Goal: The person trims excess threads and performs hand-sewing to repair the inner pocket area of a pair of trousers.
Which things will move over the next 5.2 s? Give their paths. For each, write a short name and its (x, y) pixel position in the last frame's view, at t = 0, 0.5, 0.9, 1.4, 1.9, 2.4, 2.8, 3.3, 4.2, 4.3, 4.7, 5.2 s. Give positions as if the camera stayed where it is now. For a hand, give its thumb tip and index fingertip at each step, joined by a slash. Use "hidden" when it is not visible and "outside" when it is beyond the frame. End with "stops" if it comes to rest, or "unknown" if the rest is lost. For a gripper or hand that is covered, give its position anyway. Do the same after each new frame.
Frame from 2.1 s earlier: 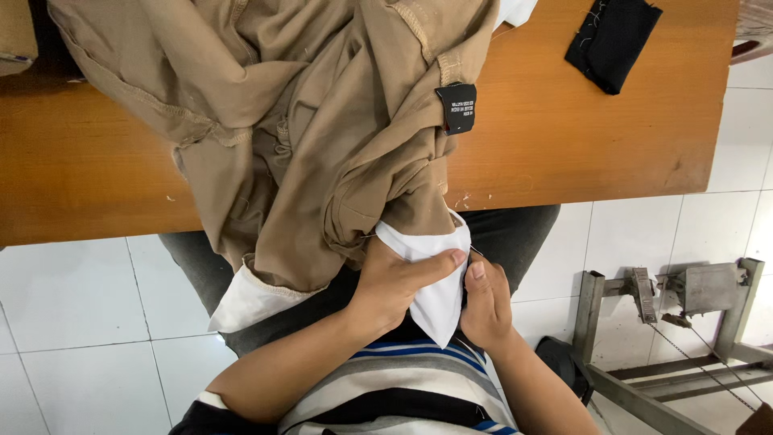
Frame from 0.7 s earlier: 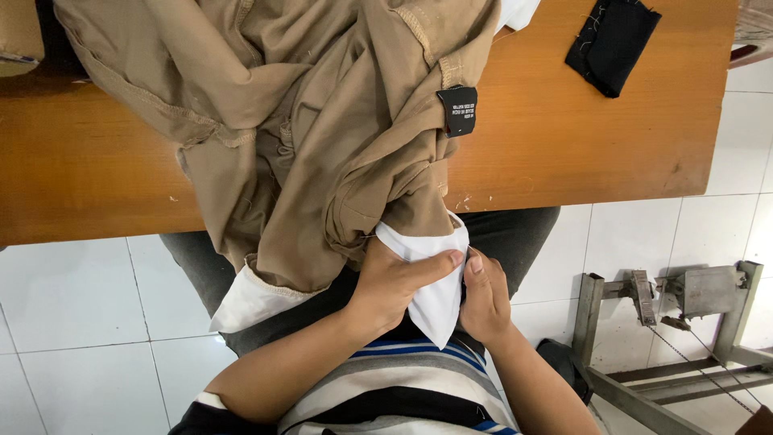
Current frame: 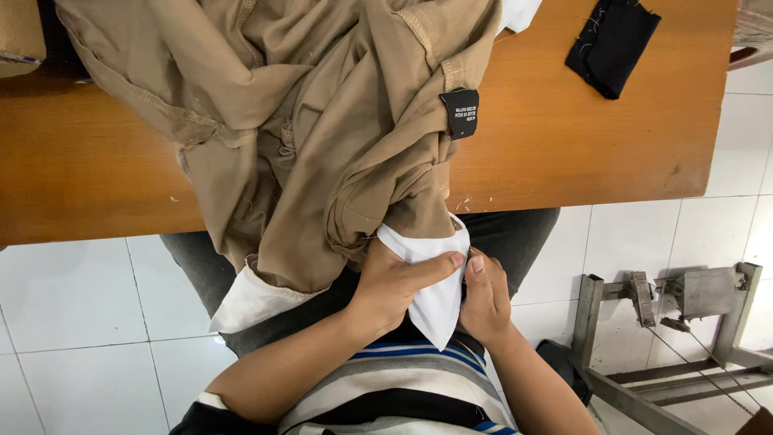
khaki trousers with white pockets: (319, 130) (319, 131) (318, 131) (316, 129) (319, 129) (338, 123) (357, 113) (361, 119) (343, 59) (348, 51) stops
small black thread snips: (470, 256) (470, 255) (469, 256) (496, 247) (514, 238) (539, 195) (522, 253) (503, 223) (515, 253) (521, 246) stops
left hand: (465, 253)/(457, 237) (462, 254)/(455, 236) (465, 254)/(456, 240) (466, 256)/(453, 240) (465, 256)/(449, 237) (458, 248)/(435, 225) (450, 230)/(439, 225) (458, 240)/(448, 223) (488, 230)/(471, 210) (509, 225)/(493, 225) (513, 227)/(497, 220) (513, 233)/(498, 228)
right hand: (483, 256)/(459, 285) (484, 255)/(460, 282) (482, 255)/(462, 283) (474, 256)/(461, 243) (482, 235)/(479, 238) (520, 183)/(511, 192) (504, 239)/(493, 233) (477, 215)/(476, 219) (528, 248)/(496, 241) (534, 244)/(502, 237) (530, 250)/(497, 258) (531, 247)/(507, 270)

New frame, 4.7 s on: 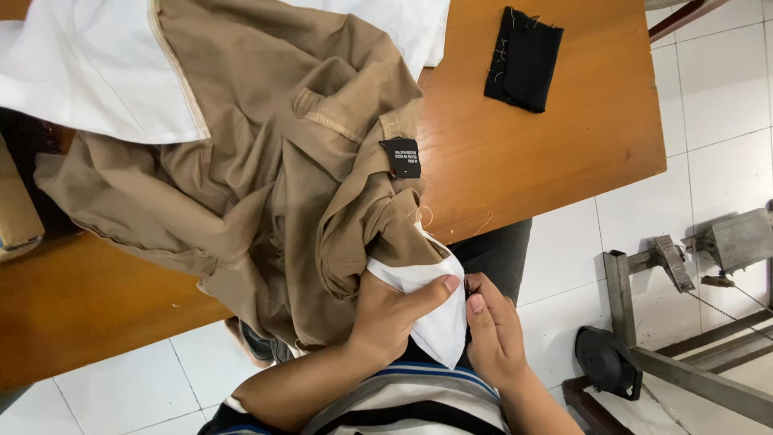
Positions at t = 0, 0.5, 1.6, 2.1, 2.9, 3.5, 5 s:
khaki trousers with white pockets: (268, 163) (269, 164) (269, 166) (269, 167) (271, 169) (279, 187) (231, 121)
small black thread snips: (469, 291) (470, 293) (467, 294) (468, 296) (468, 296) (466, 318) (399, 181)
left hand: (453, 279)/(438, 275) (457, 282)/(442, 281) (457, 280)/(441, 282) (458, 282)/(440, 290) (457, 284)/(439, 295) (440, 284)/(425, 290) (376, 164)/(364, 148)
right hand: (475, 295)/(454, 303) (475, 293)/(464, 314) (472, 294)/(469, 311) (476, 295)/(463, 310) (475, 292)/(473, 312) (484, 311)/(453, 311) (402, 180)/(389, 194)

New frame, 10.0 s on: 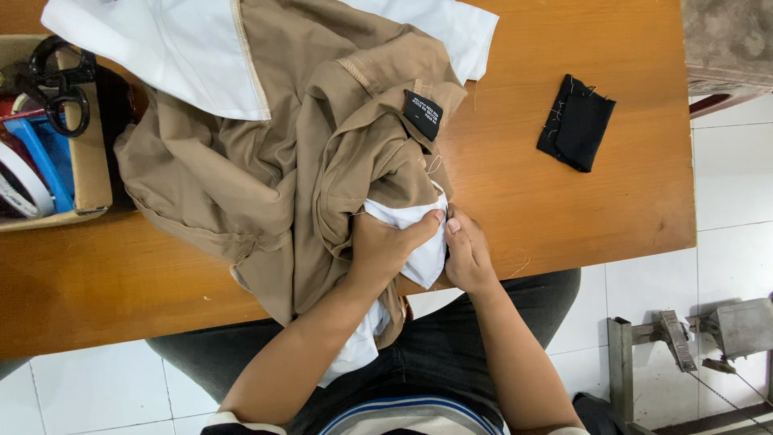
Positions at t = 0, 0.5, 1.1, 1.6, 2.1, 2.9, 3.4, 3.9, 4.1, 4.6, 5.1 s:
left hand: (442, 213)/(425, 187) (442, 212)/(426, 182) (442, 216)/(425, 187) (443, 220)/(426, 190) (441, 220)/(425, 191) (442, 224)/(430, 192) (444, 229)/(433, 193) (442, 228)/(427, 192) stops

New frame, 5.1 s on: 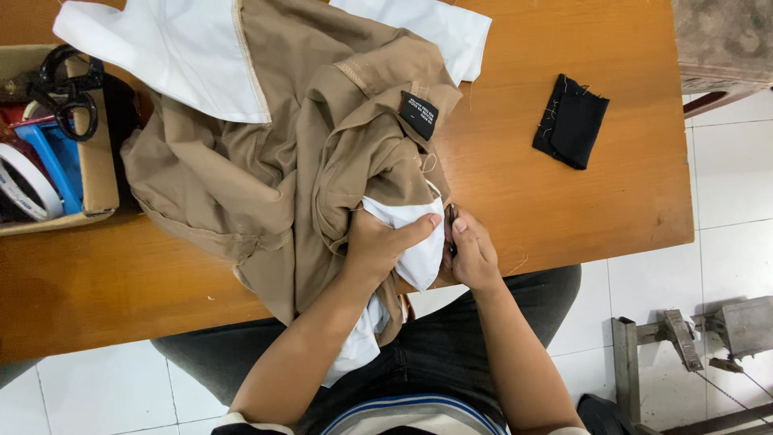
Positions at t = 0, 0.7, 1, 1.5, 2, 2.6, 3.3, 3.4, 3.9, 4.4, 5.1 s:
small black thread snips: (452, 228) (448, 221) (449, 219) (449, 221) (458, 236) (464, 242) stops
left hand: (435, 225)/(422, 195) (442, 211)/(426, 185) (440, 213)/(426, 187) (440, 214)/(425, 187) (438, 210)/(418, 177) (450, 238)/(440, 197) (448, 233)/(439, 197) (449, 228)/(439, 192) stops
right hand: (459, 217)/(449, 241) (453, 221)/(437, 236) (454, 219)/(439, 237) (451, 215)/(435, 233) (468, 225)/(451, 249) (476, 244)/(453, 257) (468, 240)/(447, 254) (468, 241)/(449, 255) (469, 241)/(447, 255) (466, 246)/(448, 262) (466, 245)/(448, 262)

